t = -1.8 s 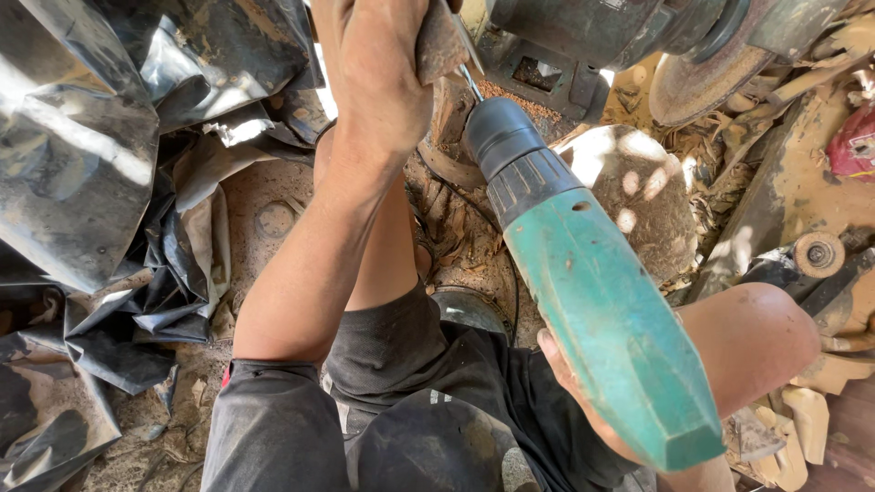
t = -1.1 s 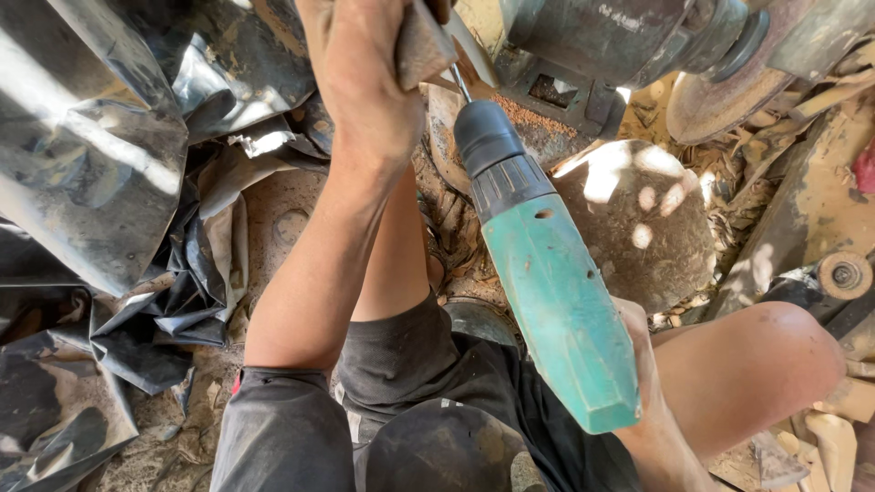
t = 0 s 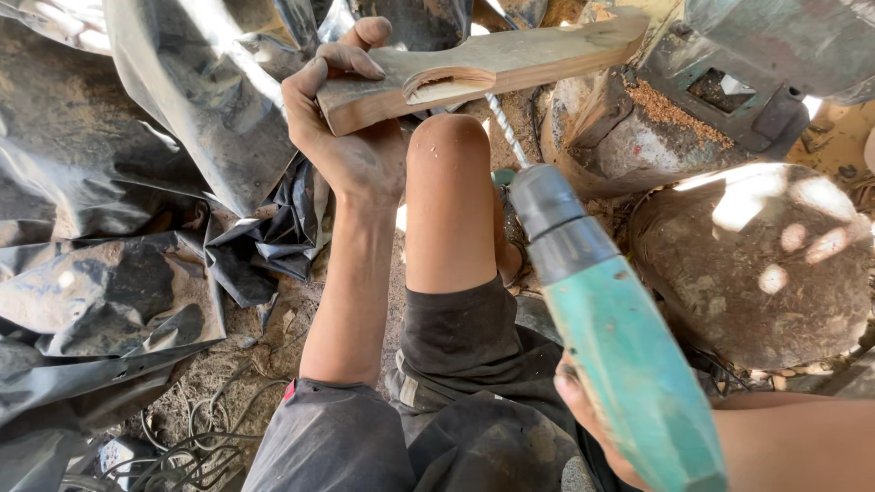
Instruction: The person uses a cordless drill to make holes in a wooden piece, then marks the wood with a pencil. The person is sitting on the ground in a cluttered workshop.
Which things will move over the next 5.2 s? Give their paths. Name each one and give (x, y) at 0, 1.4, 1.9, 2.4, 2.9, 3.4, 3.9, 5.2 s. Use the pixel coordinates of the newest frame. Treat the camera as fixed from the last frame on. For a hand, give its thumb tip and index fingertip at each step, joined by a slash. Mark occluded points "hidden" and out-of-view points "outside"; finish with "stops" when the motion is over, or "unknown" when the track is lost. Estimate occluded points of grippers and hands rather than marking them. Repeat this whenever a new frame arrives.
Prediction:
green cordless drill: (608, 328) (538, 312) (686, 271) (702, 322) (749, 304) (751, 298) outside outside
curved wooden piece with notches: (492, 64) (525, 98) outside outside outside outside outside (645, 229)
left hand: (313, 73)/(356, 81) (419, 194)/(404, 165) (496, 118)/(496, 76) (527, 99)/(537, 60) (560, 107)/(564, 64) (556, 109)/(553, 90) (519, 24)/(510, 14) (565, 203)/(556, 175)
right hand: (569, 390)/(578, 356) (541, 374)/(545, 322) (643, 332)/(608, 280) (621, 352)/(616, 304) (658, 347)/(640, 298) (667, 335)/(641, 287) (755, 421)/(746, 336) outside

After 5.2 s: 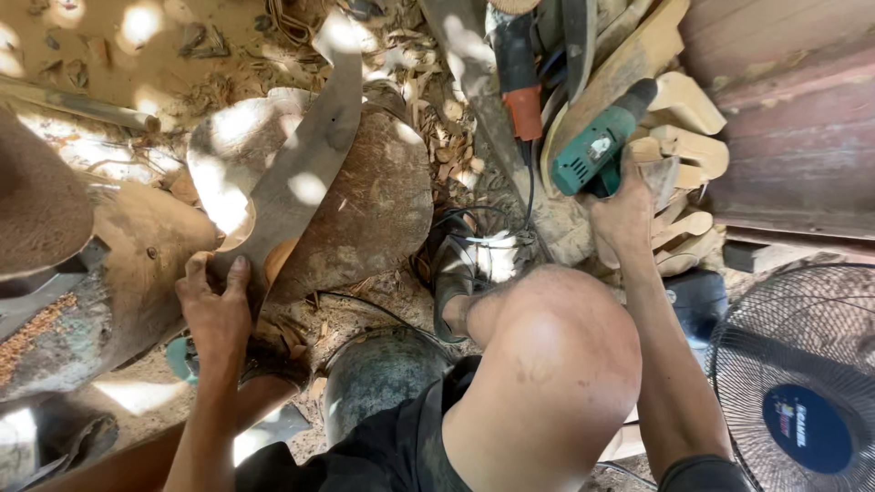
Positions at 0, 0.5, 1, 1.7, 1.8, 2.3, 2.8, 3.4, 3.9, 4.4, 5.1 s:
green cordless drill: (599, 144) (604, 147) (584, 175) stops
curved wooden piece with notches: (304, 171) (332, 166) (348, 155) (432, 109) (434, 103) (407, 148) (349, 203) (289, 208) (317, 196) (325, 171) (325, 171)
left hand: (244, 263)/(211, 256) (327, 270)/(249, 243) (368, 265)/(343, 244) (399, 295)/(304, 253) (387, 304)/(301, 270) (373, 336)/(303, 280) (167, 433)/(203, 271) (322, 264)/(165, 166) (286, 315)/(262, 266) (269, 276)/(238, 257) (430, 277)/(416, 257)
right hand: (579, 193)/(621, 144) (584, 167)/(612, 130) (645, 124)/(662, 80) (479, 55)/(459, 40) (487, 41)/(454, 41) (462, 53)/(435, 55) (426, 122)/(413, 120) (388, 174)/(382, 218) (392, 187)/(416, 159) (543, 60)/(562, 39) (560, 55)/(557, 52)

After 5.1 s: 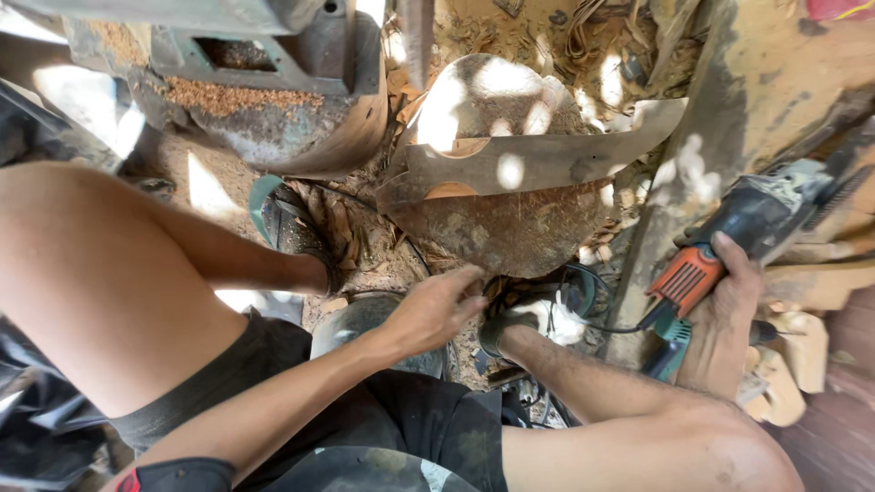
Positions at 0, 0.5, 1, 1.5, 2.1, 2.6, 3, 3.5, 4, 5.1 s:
curved wooden piece with notches: (533, 161) (533, 161) (533, 161) (533, 161) (533, 161) (533, 161) (533, 161) (533, 161) (533, 161) (498, 144)
black and orange angle grinder: (745, 230) outside (652, 415) (590, 308) (520, 232) (540, 227) (525, 287) stops
left hand: (487, 300)/(486, 275) outside (511, 318)/(517, 276) (449, 202)/(459, 128) (358, 198)/(356, 189) (382, 237)/(379, 224) (379, 248)/(382, 219) (374, 240)/(398, 214) (366, 243)/(374, 230) (441, 217)/(430, 149)
right hand: (725, 231)/(720, 225) outside (756, 363)/(713, 287) (609, 264)/(619, 258) (500, 189)/(568, 188) (505, 208)/(578, 218) (565, 250)/(594, 253) (522, 313)/(552, 286) (494, 308)/(517, 281) (499, 284)/(504, 277)

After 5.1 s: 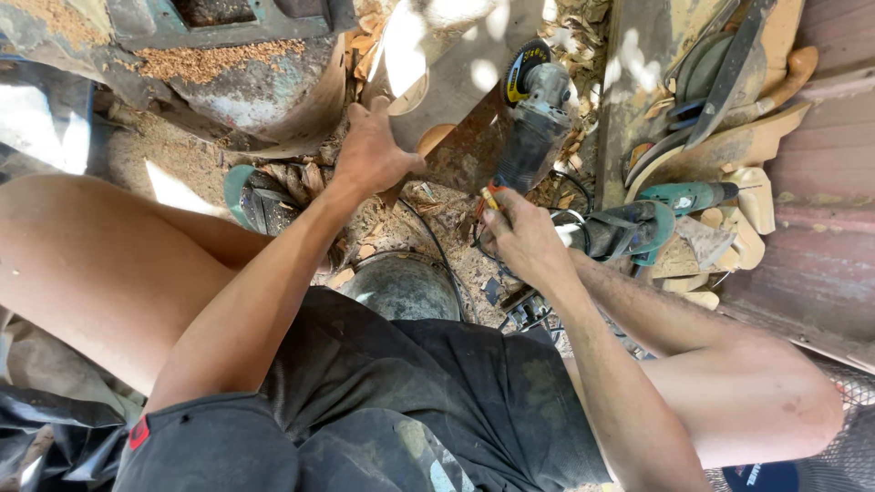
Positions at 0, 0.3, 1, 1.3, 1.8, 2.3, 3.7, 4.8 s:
curved wooden piece with notches: (458, 75) (436, 76) (467, 191) (440, 96) outside outside outside outside
short yellow pencil: (489, 200) (567, 143) (635, 95) (606, 92) (489, 19) (479, 45) (477, 47) outside
left hand: (416, 168)/(387, 104) (415, 169)/(362, 115) (344, 230)/(346, 134) outside (379, 23)/outside (346, 49)/(349, 20) (336, 8)/(361, 19) outside
right hand: (489, 214)/(490, 208) (550, 144)/(549, 145) (623, 107)/(622, 102) (586, 113)/(574, 114) (475, 35)/outside (465, 51)/(468, 31) (466, 43)/(464, 22) outside

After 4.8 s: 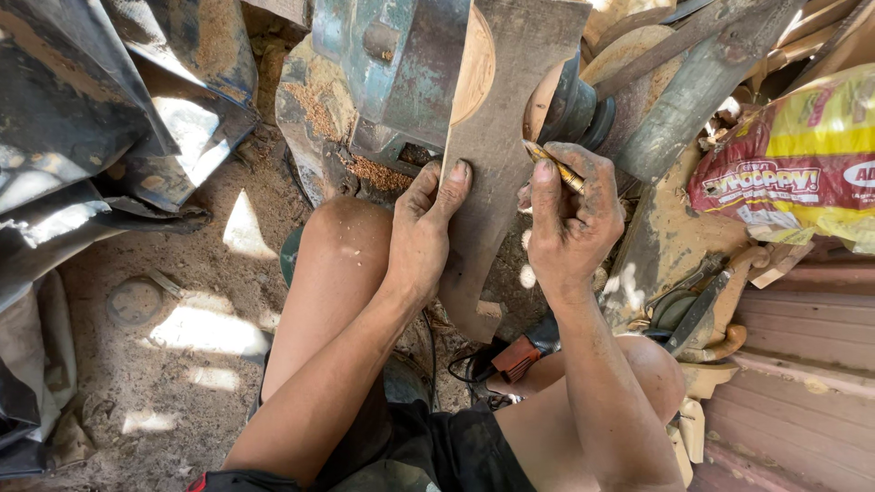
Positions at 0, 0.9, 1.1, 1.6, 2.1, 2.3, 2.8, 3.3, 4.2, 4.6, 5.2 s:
curved wooden piece with notches: (489, 144) (486, 135) (468, 134) (465, 150) (476, 157) (476, 158) (467, 141) (463, 128) (475, 61) (479, 111) (481, 116)
short yellow pencil: (556, 167) (560, 169) (550, 172) (532, 175) (547, 152) (544, 152) (561, 159) (558, 142) (552, 107) (509, 114) (506, 107)
left hand: (460, 166)/(479, 172) (452, 133)/(466, 136) (432, 130)/(449, 126) (415, 135)/(444, 130) (428, 143)/(458, 147) (429, 145)/(457, 146) (422, 136)/(446, 126) (416, 148)/(423, 123) (330, 140)/(388, 90) (364, 161)/(427, 118) (360, 161)/(424, 123)
right hand: (548, 165)/(551, 154) (553, 172)/(552, 157) (541, 172)/(542, 159) (524, 175)/(524, 161) (538, 150)/(538, 140) (536, 150)/(536, 139) (554, 163)/(554, 146) (525, 171)/(536, 143) (545, 107)/(546, 91) (497, 113)/(505, 101) (495, 102)/(499, 93)

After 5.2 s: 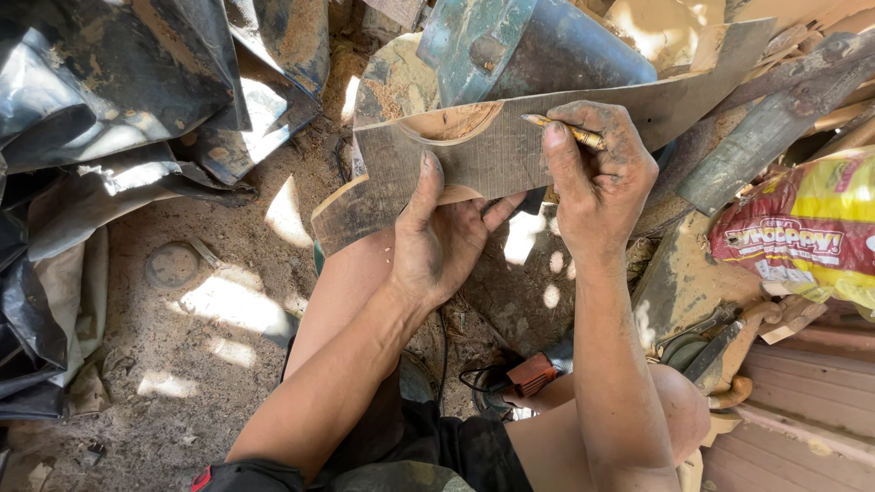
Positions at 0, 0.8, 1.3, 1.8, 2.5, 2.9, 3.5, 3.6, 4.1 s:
curved wooden piece with notches: (540, 137) (553, 127) (551, 124) (554, 128) (567, 130) (540, 114) (549, 119) stops
short yellow pencil: (565, 131) (542, 167) (544, 162) (554, 166) (590, 166) (596, 129) (556, 174) (560, 178) (541, 181)
left hand: (424, 161)/(481, 136) (422, 156)/(479, 128) (421, 155)/(481, 129) (457, 175)/(488, 140) (498, 206)/(511, 169) (471, 178)/(488, 171) (496, 203)/(518, 199) (496, 207)/(519, 196) (500, 199)/(524, 190)
right hand: (556, 126)/(560, 118) (531, 167)/(536, 159) (531, 161)/(537, 158) (547, 163)/(547, 158) (585, 169)/(587, 150) (591, 132)/(590, 115) (542, 169)/(546, 167) (543, 180)/(549, 170) (524, 185)/(533, 173)

